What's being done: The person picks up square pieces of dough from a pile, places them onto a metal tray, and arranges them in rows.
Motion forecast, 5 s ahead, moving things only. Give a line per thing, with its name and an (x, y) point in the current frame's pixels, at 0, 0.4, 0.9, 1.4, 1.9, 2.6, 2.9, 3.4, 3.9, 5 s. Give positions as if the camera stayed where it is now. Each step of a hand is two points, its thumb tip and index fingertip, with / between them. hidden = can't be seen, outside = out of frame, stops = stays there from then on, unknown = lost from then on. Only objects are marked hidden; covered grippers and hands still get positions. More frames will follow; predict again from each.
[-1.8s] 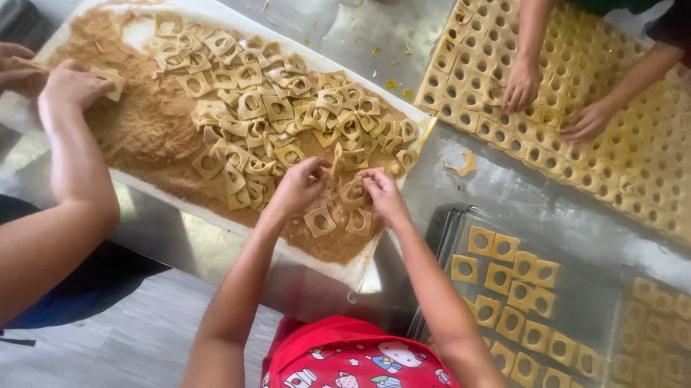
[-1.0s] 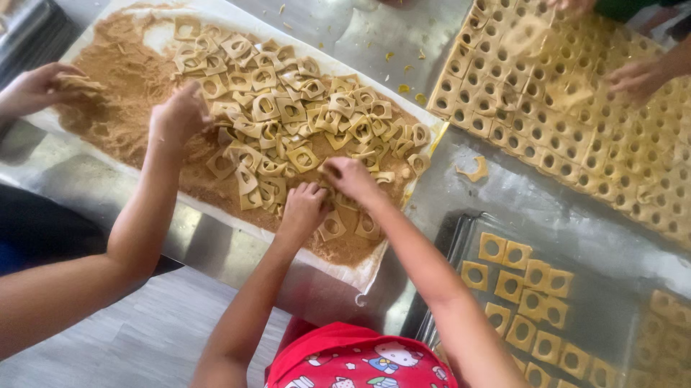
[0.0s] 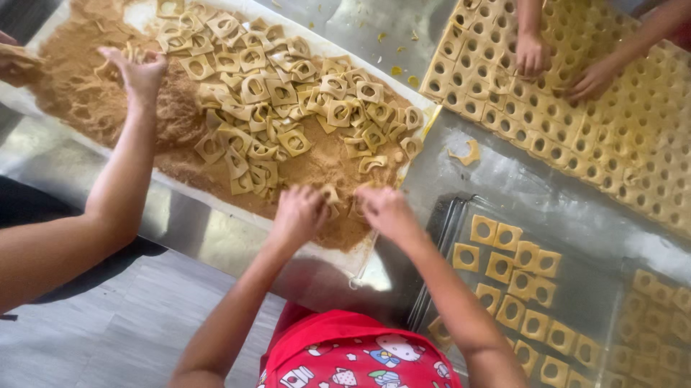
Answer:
left hand: (326, 206)/(322, 202) (335, 190)/(337, 184) (366, 140)/(354, 137) (330, 164)/(332, 161) (326, 169)/(324, 167) (319, 168)/(321, 158) (317, 143)/(318, 145) (341, 159)/(333, 159) (340, 158)/(335, 158) (330, 149)/(334, 145)
right hand: (364, 206)/(356, 194) (362, 213)/(352, 195) (382, 157)/(390, 150) (351, 177)/(347, 164) (342, 175)/(335, 167) (361, 171)/(354, 165) (343, 177)/(337, 165) (383, 160)/(382, 142) (365, 218)/(362, 206) (373, 151)/(371, 146)

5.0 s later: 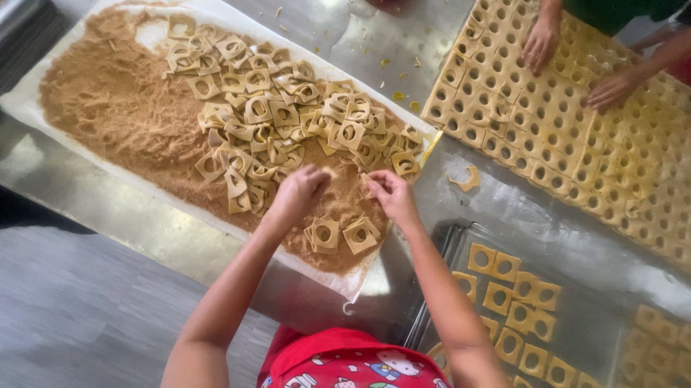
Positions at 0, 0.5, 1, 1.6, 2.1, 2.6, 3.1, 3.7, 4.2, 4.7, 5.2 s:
left hand: (325, 179)/(330, 176) (326, 189)/(328, 183) (328, 192)/(323, 195) (322, 188)/(319, 190) (327, 230)/(328, 227) (324, 193)/(322, 186) (325, 217)/(331, 216) (337, 255)/(333, 249) (395, 173)/(387, 165) (326, 213)/(330, 204) (322, 206)/(326, 201)
right hand: (369, 182)/(367, 176) (346, 206)/(344, 196) (354, 195)/(351, 190) (366, 256)/(358, 248) (374, 197)/(371, 188) (344, 208)/(344, 198) (373, 219)/(365, 211) (370, 248)/(362, 236) (405, 169)/(407, 162) (353, 208)/(350, 202) (351, 190)/(348, 186)

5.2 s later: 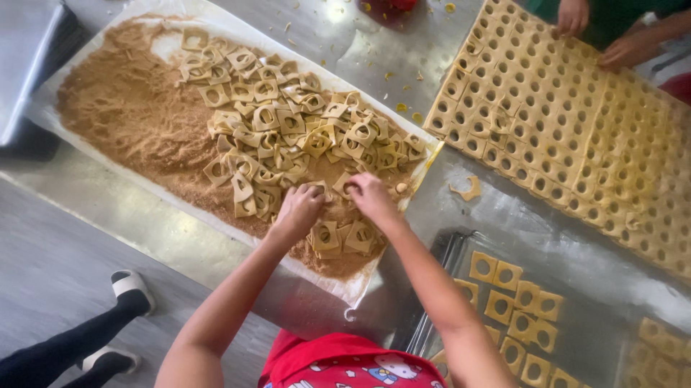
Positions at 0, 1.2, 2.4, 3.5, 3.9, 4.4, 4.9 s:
stack of square dough pieces: (326, 237) (321, 226) (562, 351) hidden hidden hidden hidden
stack of square dough pieces: (361, 237) (369, 213) (606, 372) hidden hidden hidden hidden
left hand: (321, 205)/(325, 201) (323, 232)/(320, 214) (568, 328)/(567, 323) (549, 343)/(566, 338) (564, 342)/(574, 329) (457, 305)/(462, 294) (328, 306)/(337, 297)
right hand: (350, 190)/(347, 187) (374, 216)/(374, 206) (617, 376)/(618, 360) (591, 365)/(595, 355) (610, 352)/(620, 343) (509, 284)/(511, 267) (343, 237)/(328, 227)

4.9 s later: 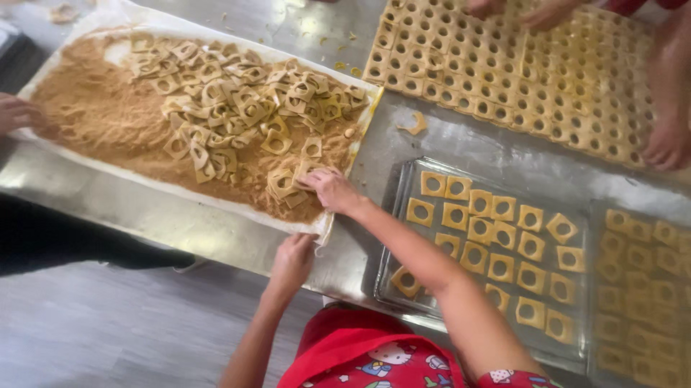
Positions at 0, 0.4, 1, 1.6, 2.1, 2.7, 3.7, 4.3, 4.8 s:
metal baking tray: (488, 257) (488, 257) (488, 257) (491, 256) (566, 253) (644, 310) (618, 275) (636, 257) (636, 257)
left hand: (309, 245)/(316, 235) (377, 257)/(378, 246) (398, 262)/(397, 251) (388, 245)/(379, 249) (484, 188)/(468, 192) (635, 212)/(630, 207) (520, 224)/(519, 218) (446, 227)/(445, 218) (291, 198)/(290, 187)
right hand: (315, 184)/(298, 177) (496, 244)/(505, 221) (586, 342)/(590, 342) (591, 350)/(596, 344) outside (587, 386)/outside (683, 369)/(679, 360) (672, 325)/(676, 326) (386, 187)/(384, 176)

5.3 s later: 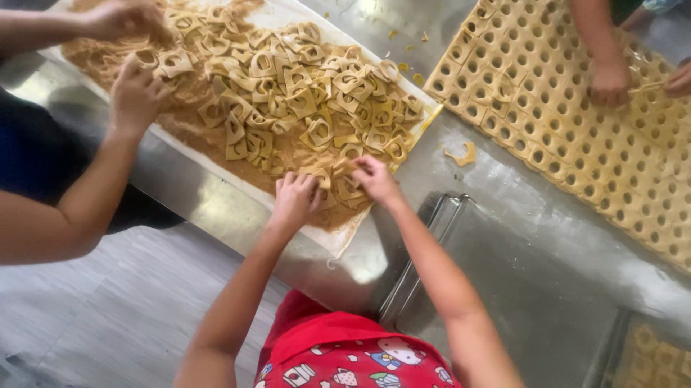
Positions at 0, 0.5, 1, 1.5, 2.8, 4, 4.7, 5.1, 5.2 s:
square dough piece with hole: hidden hidden hidden (312, 177) (447, 213) (489, 232) stops
square dough piece with hole: hidden hidden hidden (369, 173) (525, 249) (516, 245) stops
square dough piece with hole: hidden hidden hidden hidden hidden hidden (533, 321) (477, 337) (475, 343)
left hand: (317, 191)/(314, 188) (310, 197)/(316, 179) (312, 191)/(315, 177) (307, 171)/(309, 161) (457, 217)/(459, 195) (472, 275)/(478, 264) (472, 286)/(478, 279) (441, 307)/(448, 303) (439, 313)/(450, 308)
right hand: (352, 172)/(351, 165) (347, 202)/(344, 183) (360, 186)/(358, 169) (371, 165)/(373, 153) (531, 252)/(542, 234) (506, 294)/(508, 282) (527, 318)/(524, 309) (484, 334)/(484, 323) (481, 340)/(482, 328)

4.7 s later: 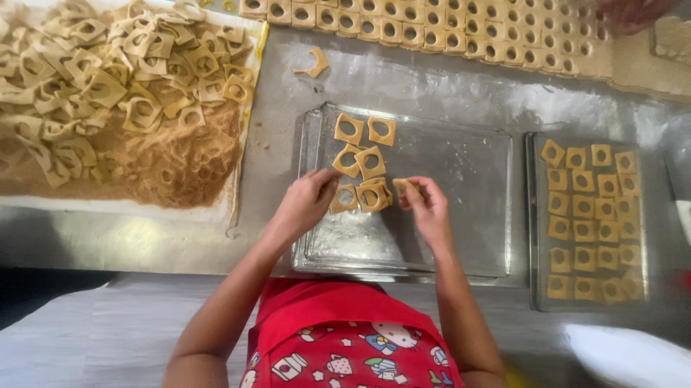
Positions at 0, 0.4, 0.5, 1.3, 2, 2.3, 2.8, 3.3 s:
square dough piece with hole: (373, 195) (373, 195) (373, 195) (373, 195) (377, 200) (403, 183) (401, 213) (398, 218)
square dough piece with hole: (406, 189) (368, 229) (367, 235) (432, 247) stops
left hand: (333, 184)/(340, 175) (328, 220)/(337, 213) (326, 226)/(337, 216) (391, 247)/(405, 233) (343, 187)/(353, 176) (339, 183)/(350, 163) (368, 245)/(375, 232) (366, 232)/(365, 223)
right hand: (407, 190)/(404, 183) (379, 224)/(378, 214) (377, 230)/(377, 220) (439, 243)/(423, 228) (385, 198)/(386, 192) (408, 197)/(409, 191) (405, 212)/(404, 199) (393, 190)/(390, 180)

